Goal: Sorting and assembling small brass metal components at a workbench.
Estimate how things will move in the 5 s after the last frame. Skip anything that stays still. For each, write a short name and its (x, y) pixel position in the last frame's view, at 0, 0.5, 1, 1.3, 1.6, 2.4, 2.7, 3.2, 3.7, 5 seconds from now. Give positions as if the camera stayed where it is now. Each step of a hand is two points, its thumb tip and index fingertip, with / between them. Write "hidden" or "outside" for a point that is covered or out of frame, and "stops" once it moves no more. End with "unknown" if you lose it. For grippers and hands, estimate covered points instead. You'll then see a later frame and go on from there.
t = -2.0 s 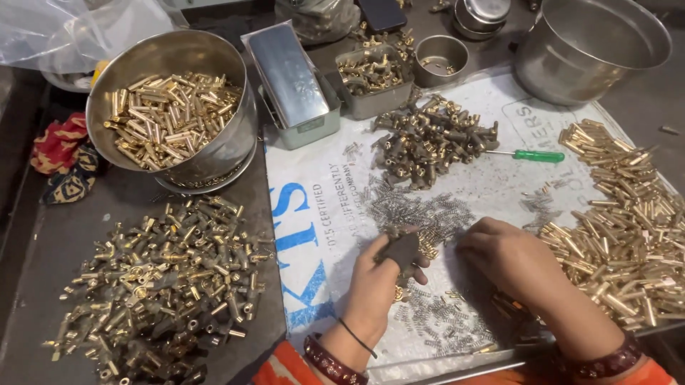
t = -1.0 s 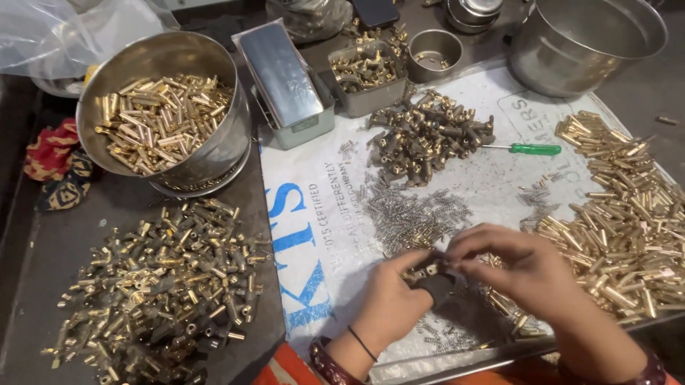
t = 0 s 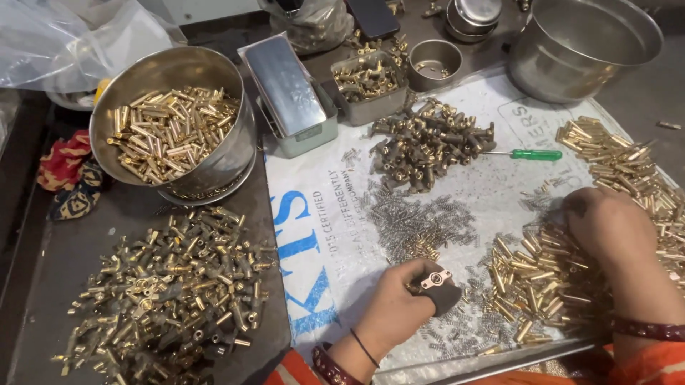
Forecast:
flanged brass housing: (436, 279) (422, 267) (426, 269) (424, 277) (424, 284) (412, 301) (407, 307) (405, 306) (413, 304) hidden
brass pin: hidden (451, 254) (450, 248) (433, 265) (432, 276) hidden hidden hidden hidden hidden
left hand: (441, 298)/(449, 279) (433, 285)/(437, 270) (436, 280)/(436, 263) (429, 291)/(437, 271) (437, 297)/(443, 274) (422, 263)/(440, 274) (417, 262)/(435, 274) (404, 260)/(413, 267) (420, 262)/(437, 275) (431, 283)/(431, 240)
right hand: (566, 214)/(571, 203) (463, 261)/(453, 240) (468, 250)/(458, 234) (448, 274)/(443, 252) (446, 282)/(442, 263) (453, 257)/(449, 243) (445, 249)/(446, 241) (431, 281)/(430, 264) (459, 234)/(458, 224) (450, 271)/(445, 248)

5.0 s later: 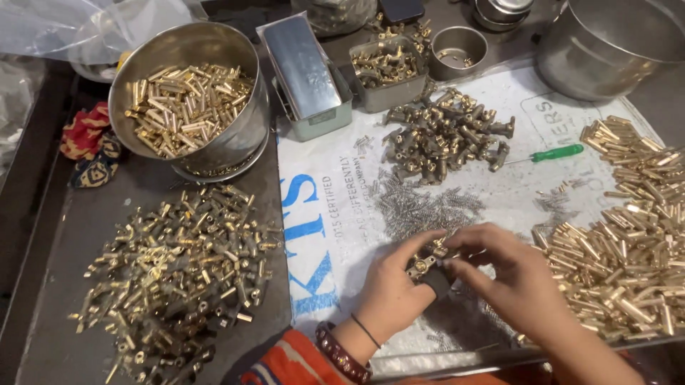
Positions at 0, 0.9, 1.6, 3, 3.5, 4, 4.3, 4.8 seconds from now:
flanged brass housing: hidden hidden (434, 264) (457, 269) (457, 272) (460, 267) stops
left hand: (437, 277)/(439, 233) (151, 267)/(132, 237) (453, 287)/(462, 266) (455, 290)/(469, 262) (461, 296)/(474, 272) (468, 292)/(483, 264) (470, 289)/(483, 271) (472, 290)/(481, 272)
right hand: (457, 267)/(453, 243) (489, 269)/(487, 251) (515, 267)/(505, 245) (500, 267)/(491, 251) (480, 280)/(473, 267) (503, 214)/(498, 197) (484, 221)/(479, 202) (523, 225)/(527, 201)

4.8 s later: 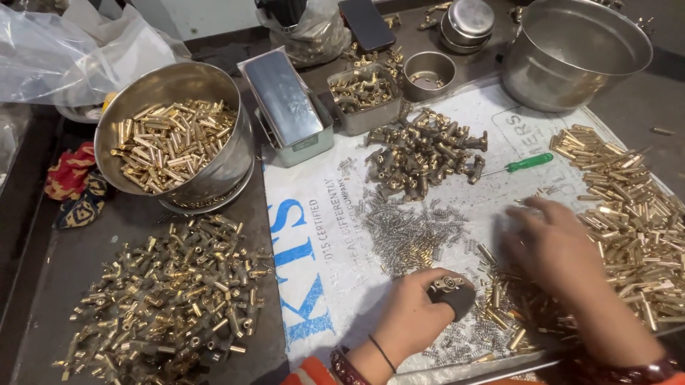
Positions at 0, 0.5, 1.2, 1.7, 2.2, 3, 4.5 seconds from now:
flanged brass housing: (447, 283) (441, 280) (432, 271) (436, 278) (446, 287) (439, 291) (417, 304)
brass pin: hidden hidden (458, 267) (497, 235) (456, 273) (444, 285) hidden
left hand: (458, 303)/(465, 285) (462, 292)/(459, 280) (440, 296)/(442, 263) (444, 300)/(446, 274) (446, 307)/(453, 278) (446, 310)/(449, 293) (408, 271)/(419, 282)
right hand: (500, 236)/(502, 213) (543, 245)/(541, 230) (472, 279)/(466, 263) (507, 237)/(494, 219) (477, 274)/(465, 257) (463, 285)/(460, 273) (447, 299)/(440, 280)

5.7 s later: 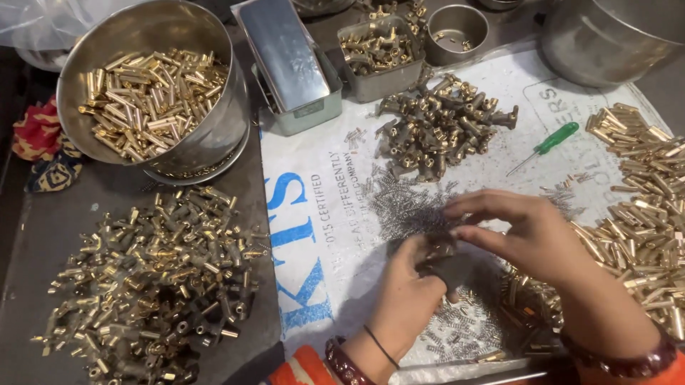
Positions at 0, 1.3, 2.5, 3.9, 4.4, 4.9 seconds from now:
flanged brass housing: (439, 246) (453, 270) (454, 275) (451, 288) (438, 287) (446, 296)
left hand: (450, 276)/(450, 248) (455, 299)/(469, 265) (455, 301)/(465, 272) (444, 265)/(463, 296) (434, 254)/(457, 290) (437, 267)/(443, 279)
right hand: (470, 218)/(460, 199) (506, 247)/(498, 242) (492, 265)/(480, 254) (507, 277)/(501, 258) (490, 281)/(479, 264) (469, 298)/(468, 282)

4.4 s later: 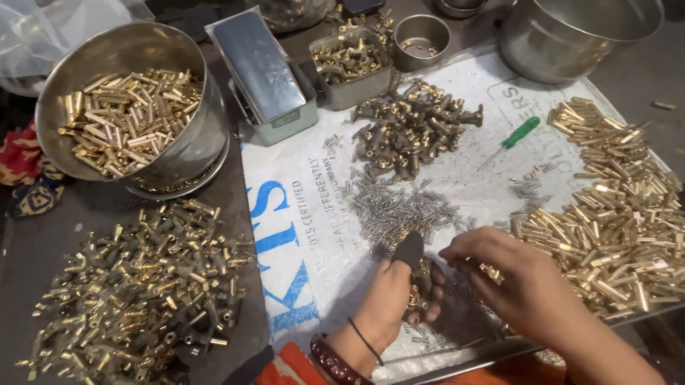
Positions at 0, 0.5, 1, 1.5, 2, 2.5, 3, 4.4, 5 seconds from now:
flanged brass housing: hidden hidden hidden hidden hidden hidden (470, 219) (421, 261) (419, 260)
bunch of dark brass housings: (457, 120) (457, 120) (459, 106) (438, 136) (466, 206) (464, 194) stops
left hand: (414, 249)/(437, 282) (419, 262)/(426, 274) (425, 274)/(438, 293) (426, 273)/(444, 267) (417, 268)/(430, 253) (436, 271)/(438, 257) (434, 270)/(442, 247) (430, 281)/(447, 258) (423, 283)/(443, 260)
right hand: (465, 270)/(454, 253) (447, 288)/(445, 272) (463, 94)/(460, 86) (449, 124)/(444, 116) (509, 196)/(496, 180) (475, 227)/(482, 205) (476, 234)/(470, 221) (549, 244)/(554, 224) (525, 228)/(521, 205)

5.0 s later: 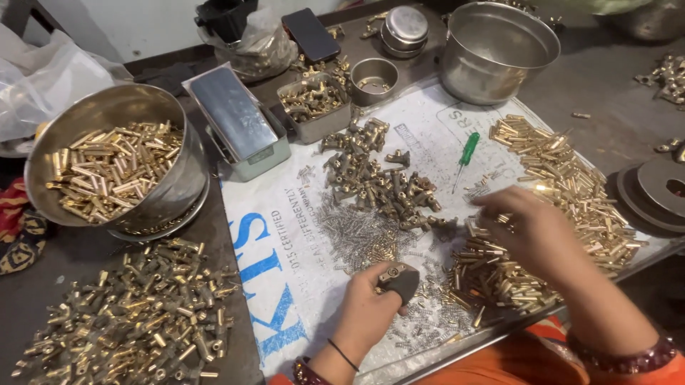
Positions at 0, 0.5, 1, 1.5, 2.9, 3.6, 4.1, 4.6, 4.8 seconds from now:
flanged brass housing: (391, 274) (383, 272) (381, 273) (402, 291) (393, 301) (394, 318) hidden hidden hidden
flanged brass housing: hidden hidden hidden hidden hidden hidden (448, 230) (447, 236) (407, 251)
brass pin: hidden (415, 261) (428, 246) (414, 277) hidden hidden hidden hidden hidden
left hand: (396, 294)/(412, 270) (395, 290)/(405, 269) (391, 289)/(391, 264) (414, 301)/(414, 278) (394, 268)/(411, 286) (397, 280)/(411, 293) (243, 286)/(235, 262) (320, 269)/(312, 233) (409, 277)/(407, 226)
right hand: (474, 231)/(468, 213) (427, 268)/(419, 254) (434, 256)/(426, 242) (425, 274)/(413, 265) (450, 277)/(438, 261) (419, 301)/(419, 287) (456, 238)/(453, 221) (445, 239)/(448, 228) (428, 249)/(424, 234)

